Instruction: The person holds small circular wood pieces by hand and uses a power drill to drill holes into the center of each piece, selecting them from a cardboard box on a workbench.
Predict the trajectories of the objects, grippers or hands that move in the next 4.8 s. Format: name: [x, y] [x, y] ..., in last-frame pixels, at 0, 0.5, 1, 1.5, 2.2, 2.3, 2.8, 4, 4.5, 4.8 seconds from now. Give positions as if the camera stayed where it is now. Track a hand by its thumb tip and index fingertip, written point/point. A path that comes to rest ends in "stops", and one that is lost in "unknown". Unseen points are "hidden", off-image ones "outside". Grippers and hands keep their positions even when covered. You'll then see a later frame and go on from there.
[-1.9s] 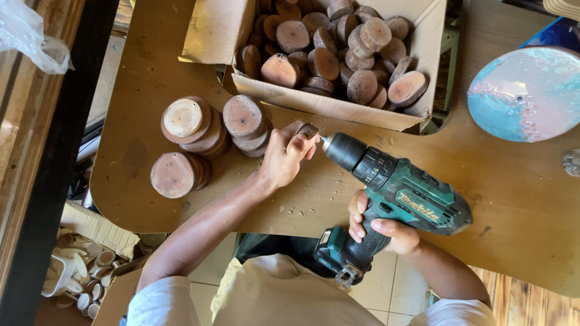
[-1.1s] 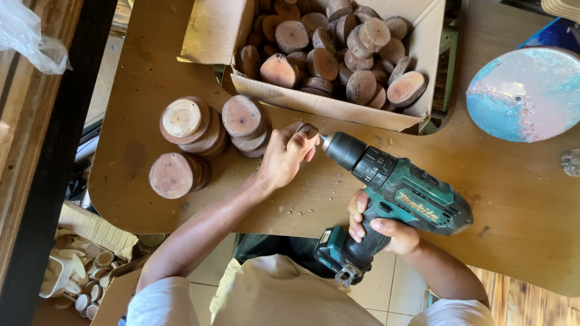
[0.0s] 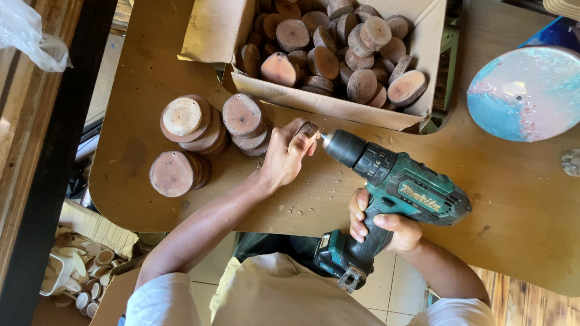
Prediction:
left hand: [306, 133]/[317, 140] [307, 135]/[317, 144] [307, 135]/[314, 150] [307, 136]/[314, 146] [309, 136]/[317, 146] [311, 135]/[316, 151] [308, 136]/[315, 149] [310, 135]/[316, 151] [304, 133]/[317, 145] [308, 134]/[314, 152]

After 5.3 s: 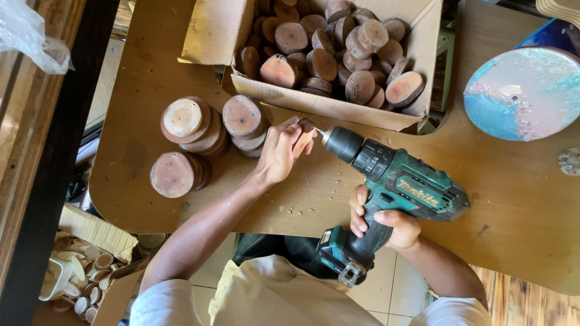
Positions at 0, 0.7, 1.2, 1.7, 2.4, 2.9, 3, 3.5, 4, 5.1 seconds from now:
teal cordless power drill: [396, 183] [419, 167] [392, 156] [379, 150] [373, 149] [373, 149] [374, 148] [373, 148] stops
round wood slice with bark: [303, 137] [314, 142] [313, 146] [313, 141] [206, 187] [240, 138] [250, 121] [246, 168] [237, 190] [233, 178]
left hand: [298, 128]/[315, 141] [324, 151]/[321, 121] [328, 158]/[309, 124] [328, 155]/[311, 118] [235, 191]/[199, 156] [260, 143]/[226, 115] [269, 126]/[237, 100] [265, 175]/[242, 149] [264, 196]/[229, 181] [237, 202]/[227, 200]
right hand: [379, 220]/[362, 202] [409, 210]/[379, 176] [390, 187]/[357, 166] [382, 177]/[348, 161] [375, 176]/[345, 161] [375, 175]/[346, 160] [376, 175]/[347, 161] [375, 176]/[346, 162] [373, 176]/[344, 162] [369, 176]/[343, 168]

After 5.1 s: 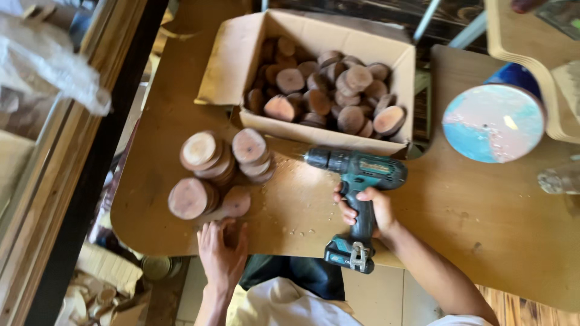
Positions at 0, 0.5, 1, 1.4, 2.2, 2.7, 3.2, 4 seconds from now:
teal cordless power drill: [361, 176] [360, 175] [359, 174] [358, 173] [360, 174] [359, 176] [361, 176] [386, 189]
round wood slice with bark: [290, 81] [290, 81] [293, 80] [293, 81] [354, 39] [334, 130] [299, 186] [296, 176]
left hand: [243, 225]/[234, 224] [292, 130]/[282, 119] [298, 82]/[287, 72] [298, 93]/[290, 76] [328, 50]/[370, 17] [319, 113]/[352, 106] [290, 174]/[312, 168] [285, 168]/[307, 159]
right hand: [361, 198]/[339, 192] [361, 197]/[334, 188] [360, 196]/[333, 188] [360, 196]/[333, 188] [361, 201]/[335, 190] [361, 200]/[334, 191] [363, 201]/[337, 192] [376, 221]/[351, 197]

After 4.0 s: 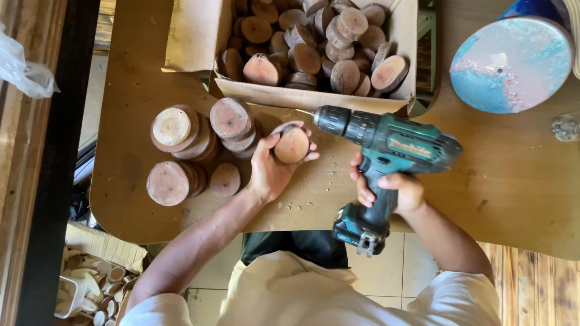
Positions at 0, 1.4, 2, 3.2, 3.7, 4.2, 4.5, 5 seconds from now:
teal cordless power drill: [391, 150] [403, 166] [402, 168] [396, 156] [397, 163] [395, 172] stops
left hand: [277, 136]/[301, 123] [277, 127]/[305, 112] stops
right hand: [381, 186]/[353, 161] [386, 205]/[362, 177] [384, 204]/[360, 178] [379, 188]/[356, 171] [378, 194]/[356, 176] [372, 200]/[357, 186] [372, 201]/[358, 189] [368, 202]/[359, 201]

